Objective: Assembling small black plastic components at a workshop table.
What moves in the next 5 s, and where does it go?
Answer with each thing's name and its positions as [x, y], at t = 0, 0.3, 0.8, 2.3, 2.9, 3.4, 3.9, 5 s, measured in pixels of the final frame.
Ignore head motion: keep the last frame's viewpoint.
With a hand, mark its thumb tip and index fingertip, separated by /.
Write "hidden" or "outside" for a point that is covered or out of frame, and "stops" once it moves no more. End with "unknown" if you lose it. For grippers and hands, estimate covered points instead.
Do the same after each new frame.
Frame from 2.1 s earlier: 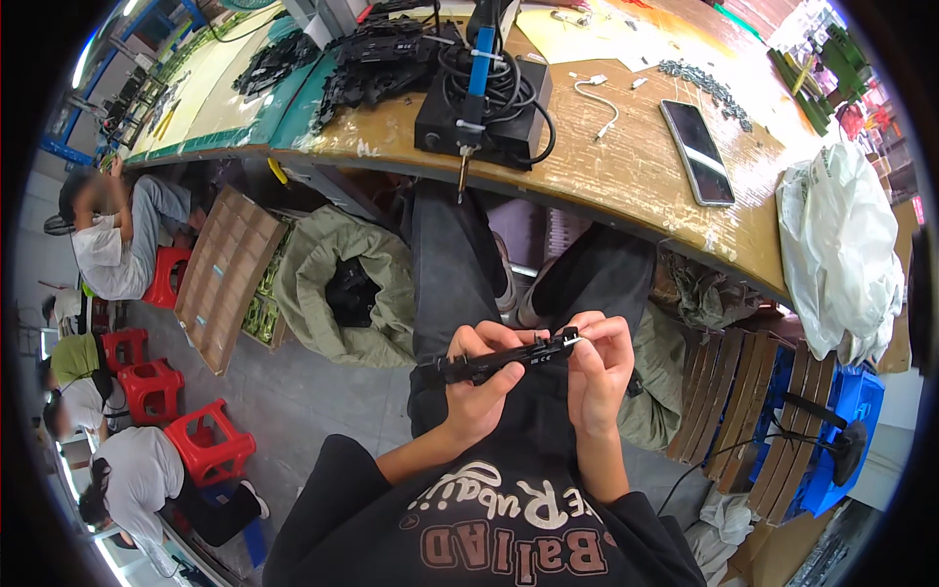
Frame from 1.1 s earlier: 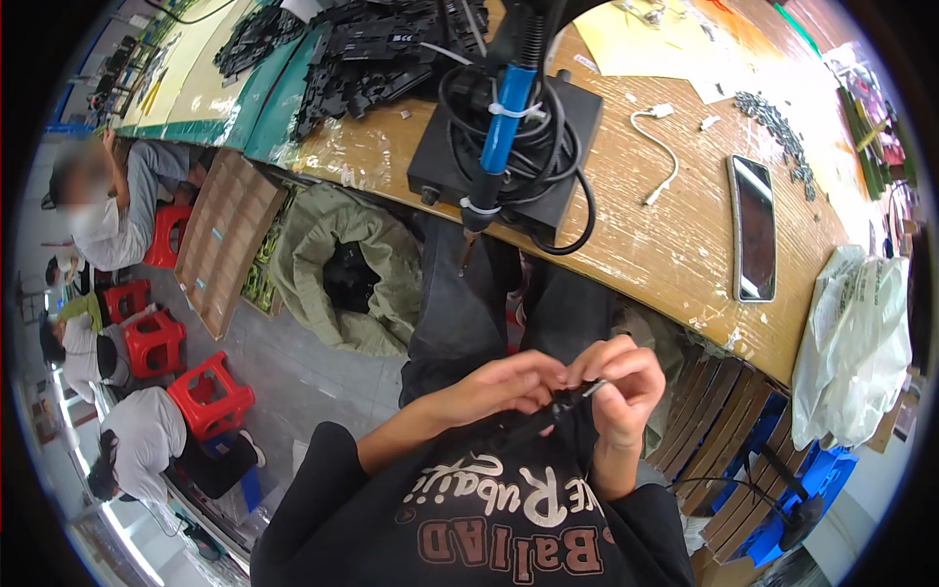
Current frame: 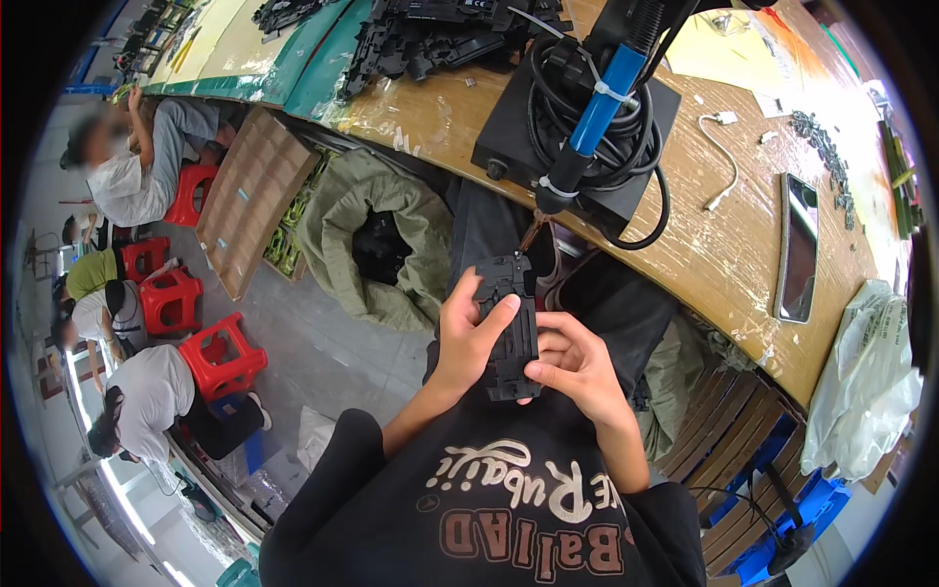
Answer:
black plastic chassis: [509, 329] [508, 325] [503, 313] [514, 317] [523, 322] [530, 329] [536, 326] [695, 393]
left hand: [513, 298]/[508, 274] [513, 298]/[508, 273] [511, 292]/[506, 266] [513, 291]/[502, 273] [511, 294]/[502, 273] [511, 299]/[503, 276] [507, 303]/[500, 272] [595, 346]/[593, 333]
right hand: [530, 368]/[528, 320] [530, 366]/[527, 320] [525, 355]/[521, 312] [527, 353]/[518, 312] [525, 356]/[519, 315] [528, 361]/[522, 320] [529, 361]/[524, 319] [658, 403]/[671, 394]

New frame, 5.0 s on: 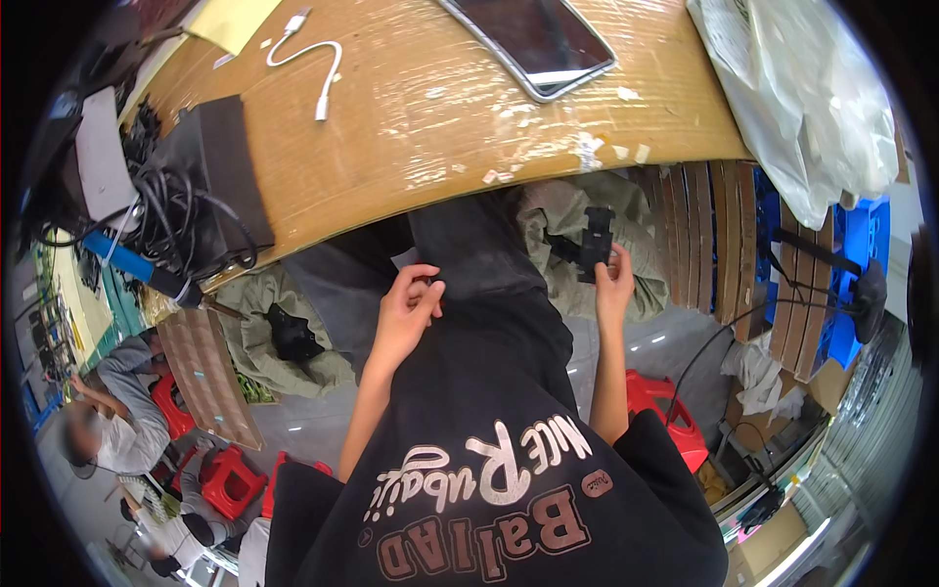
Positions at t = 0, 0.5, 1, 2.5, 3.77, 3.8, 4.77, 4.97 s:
black plastic chassis: [596, 244] [607, 259] [607, 259] [607, 259] hidden hidden hidden hidden
black plastic chassis: hidden hidden hidden hidden hidden hidden [74, 270] [104, 209]
green woven sack: [587, 247] [597, 248] [581, 247] [614, 250] [602, 274] stops
left hand: [446, 288]/[441, 276] [537, 243]/[521, 196] [513, 209]/[513, 194] [565, 225]/[533, 207] unknown
right hand: [596, 269]/[604, 249] [579, 263]/[599, 235] [642, 269]/[654, 260] [660, 224]/[677, 203] outside outside outside outside

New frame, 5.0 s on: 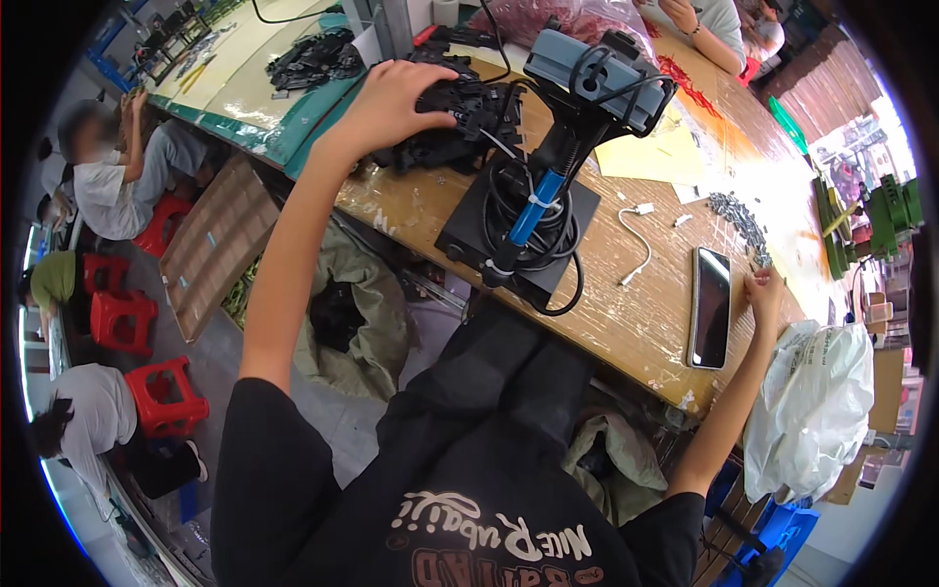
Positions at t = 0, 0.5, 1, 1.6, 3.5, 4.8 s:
black plastic chassis: [448, 100] [433, 96] [363, 192] [545, 410] [563, 435] [462, 386]
small metal pin: hidden hidden hidden [675, 573] [587, 426] hidden
left hand: [446, 112]/[450, 78] [428, 105]/[422, 73] [343, 177]/[313, 144] [542, 416]/[517, 373] [568, 450]/[571, 430] [469, 351]/[464, 341]
right hand: [749, 276]/[753, 278] [754, 354]/[767, 318] outside outside [588, 433]/[602, 422] [478, 411]/[480, 380]

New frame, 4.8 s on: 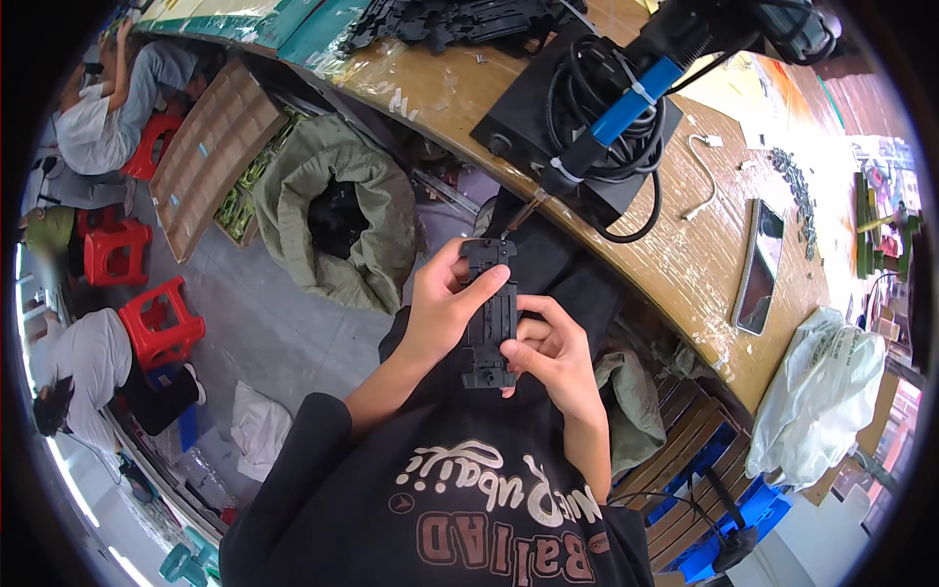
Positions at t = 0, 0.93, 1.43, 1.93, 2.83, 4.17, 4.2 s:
black plastic chassis: [489, 314] [488, 309] [487, 308] [486, 307] [485, 299] [518, 352] [516, 351]
right hand: [506, 347]/[508, 306] [504, 341]/[508, 300] [504, 339]/[506, 299] [503, 335]/[506, 296] [502, 331]/[506, 292] [743, 240]/[762, 233] [741, 240]/[761, 233]

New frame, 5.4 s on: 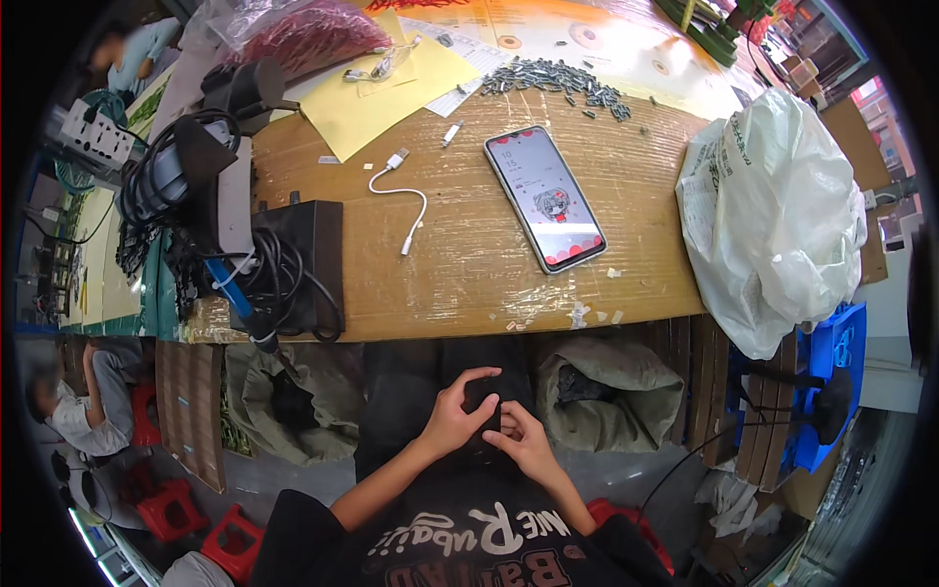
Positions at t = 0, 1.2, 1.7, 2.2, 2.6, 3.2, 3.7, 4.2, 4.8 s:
black plastic chassis: [486, 415] [492, 437] [442, 434] [397, 427] [389, 418] [389, 413] [386, 412] [383, 411] [379, 409]
left hand: [493, 398]/[490, 376] [511, 425]/[491, 396] [435, 406]/[422, 408] [361, 415]/[358, 402] [351, 407]/[349, 396] [347, 403]/[347, 388] [343, 399]/[343, 386] [336, 396]/[340, 384] [335, 395]/[338, 386]
right hand: [486, 435]/[492, 412] [502, 451]/[506, 431] [428, 440]/[435, 424] [351, 434]/[356, 423] [339, 426]/[348, 412] [335, 422]/[342, 408] [330, 422]/[336, 409] stops

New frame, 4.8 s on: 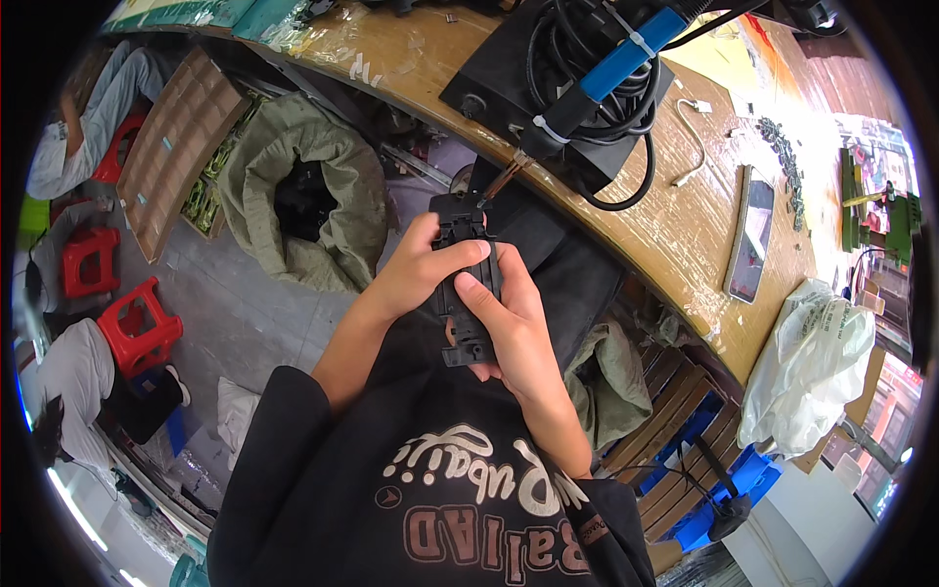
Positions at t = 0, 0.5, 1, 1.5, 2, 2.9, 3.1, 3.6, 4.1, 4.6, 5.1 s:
black plastic chassis: [467, 279] [508, 308] [581, 374] [599, 367] hidden hidden hidden hidden hidden hidden hidden
black plastic chassis: hidden hidden hidden hidden hidden hidden hidden [301, 204] [317, 210] [521, 384] [544, 384]
left hand: [481, 247]/[480, 235] [495, 268]/[489, 252] [361, 207]/[363, 215] [314, 207]/[305, 208] [331, 210]/[322, 202] [338, 203]/[331, 208] [329, 198]/[324, 199] [291, 204]/[289, 215] [282, 225]/[271, 217] [547, 374]/[568, 344] [565, 408]/[582, 338]
right hand: [464, 278]/[465, 261] [525, 300]/[527, 287] [596, 394]/[584, 388] [675, 411]/[658, 407] [813, 250]/[795, 266] [786, 207]/[778, 234] [783, 207]/[775, 230] [782, 213]/[781, 222] [777, 208]/[778, 213] [776, 227]/[779, 227] [776, 229]/[780, 225]

